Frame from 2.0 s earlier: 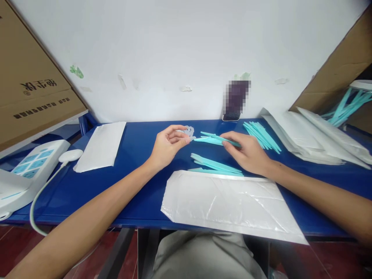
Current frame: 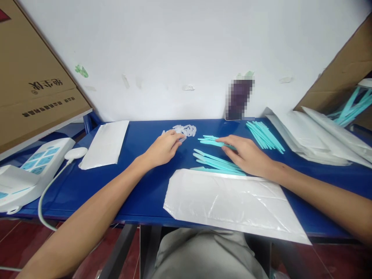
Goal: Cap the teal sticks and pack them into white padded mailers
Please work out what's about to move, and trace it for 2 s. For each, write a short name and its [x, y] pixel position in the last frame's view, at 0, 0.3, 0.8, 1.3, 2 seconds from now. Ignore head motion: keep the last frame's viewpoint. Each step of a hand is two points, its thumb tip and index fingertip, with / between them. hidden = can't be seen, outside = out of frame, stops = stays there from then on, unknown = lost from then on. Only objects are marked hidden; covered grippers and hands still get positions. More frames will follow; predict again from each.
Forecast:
teal stick: [213, 143] [213, 142] [213, 146] [212, 146] [215, 152]
small translucent cap: [184, 139] [193, 142] [199, 143] [196, 142] [194, 144]
left hand: [182, 143]/[187, 139] [198, 140]/[194, 140] [202, 146]/[199, 144] [194, 145]/[194, 136] [186, 148]/[191, 149]
right hand: [223, 147]/[215, 143] [222, 147]/[215, 147] [222, 149]/[215, 148] [221, 152]/[212, 147] [230, 143]/[224, 144]

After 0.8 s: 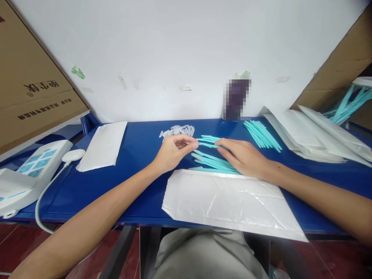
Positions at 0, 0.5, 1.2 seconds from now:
left hand: [199, 146]/[197, 144] [192, 146]/[192, 137] [184, 148]/[190, 149]
right hand: [219, 149]/[213, 148] [218, 152]/[210, 147] [228, 142]/[222, 144]

